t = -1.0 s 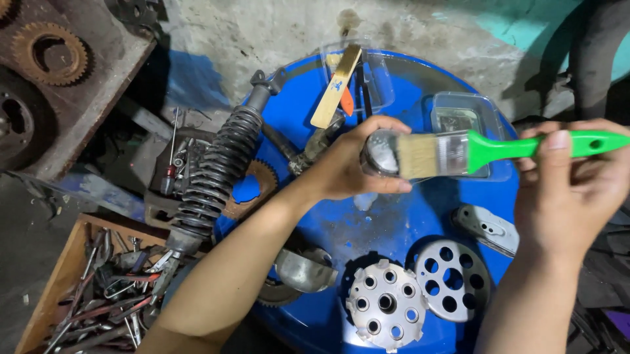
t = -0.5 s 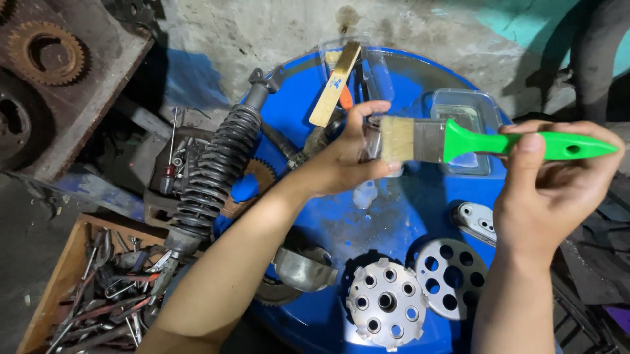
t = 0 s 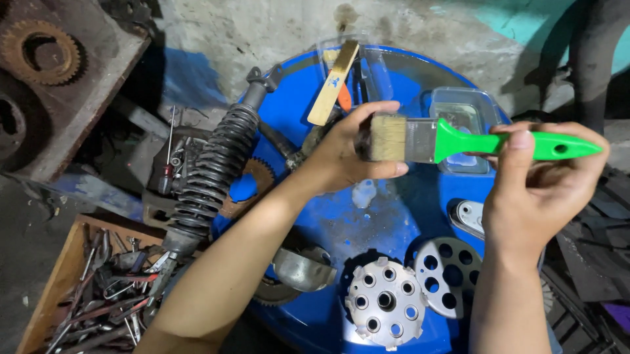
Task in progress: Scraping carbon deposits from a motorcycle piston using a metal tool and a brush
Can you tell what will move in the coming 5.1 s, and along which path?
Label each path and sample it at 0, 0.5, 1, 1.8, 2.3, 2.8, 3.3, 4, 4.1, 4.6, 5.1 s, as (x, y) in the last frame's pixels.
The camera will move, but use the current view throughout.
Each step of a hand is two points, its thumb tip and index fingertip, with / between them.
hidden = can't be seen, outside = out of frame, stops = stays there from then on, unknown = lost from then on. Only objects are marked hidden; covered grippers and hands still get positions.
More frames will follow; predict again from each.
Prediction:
silver metal piston: (369, 141) (376, 142) (375, 131) (377, 129) (377, 130) (372, 133) (369, 118) (375, 126) (375, 127) (378, 128) (380, 135)
green-handled paintbrush: (474, 144) (493, 142) (498, 151) (500, 157) (508, 155) (459, 162) (499, 141) (500, 151) (493, 153) (511, 145) (494, 143)
left hand: (402, 169)/(400, 107) (388, 169)/(397, 114) (390, 160)/(392, 103) (364, 106)/(391, 131) (369, 114)/(389, 98) (398, 154)/(384, 97) (390, 135)/(378, 82) (398, 144)/(388, 92) (401, 147)/(390, 94) (402, 148)/(390, 91) (403, 160)/(395, 114)
right hand: (524, 130)/(548, 135) (546, 139)/(577, 141) (540, 162)/(575, 152) (525, 163)/(570, 165) (545, 179)/(587, 183) (478, 189)/(519, 188) (523, 155)/(567, 156) (536, 155)/(584, 164) (535, 158)/(580, 174) (538, 153)/(582, 157) (525, 158)/(568, 159)

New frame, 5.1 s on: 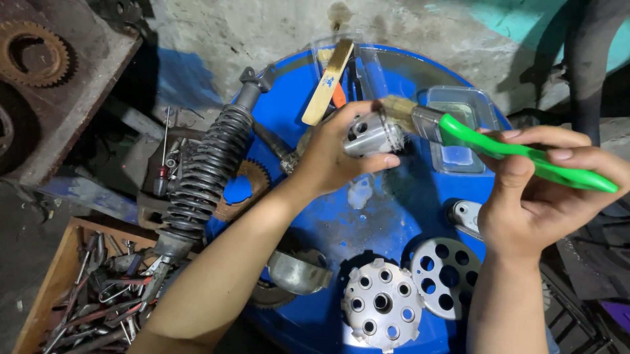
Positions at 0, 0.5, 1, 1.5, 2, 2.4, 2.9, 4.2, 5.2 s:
silver metal piston: (373, 136) (369, 134) (377, 147) (372, 136) (373, 134) (363, 133) (360, 124) (365, 128) (364, 128)
green-handled paintbrush: (487, 145) (492, 171) (466, 160) (460, 188) (470, 184) (483, 164) (500, 164) (500, 137) (489, 149)
left hand: (396, 161)/(388, 114) (393, 159)/(383, 103) (393, 169)/(382, 130) (372, 160)/(382, 111) (380, 161)/(383, 108) (390, 154)/(379, 106) (363, 112)/(386, 113) (355, 127)/(383, 112) (338, 111)/(370, 99)
right hand: (519, 159)/(562, 160) (511, 186)/(548, 188) (478, 176)/(515, 194) (474, 207)/(492, 210) (492, 201)/(532, 201) (511, 190)/(554, 195) (541, 184)/(575, 183) (521, 151)/(577, 148) (516, 163)/(568, 160)

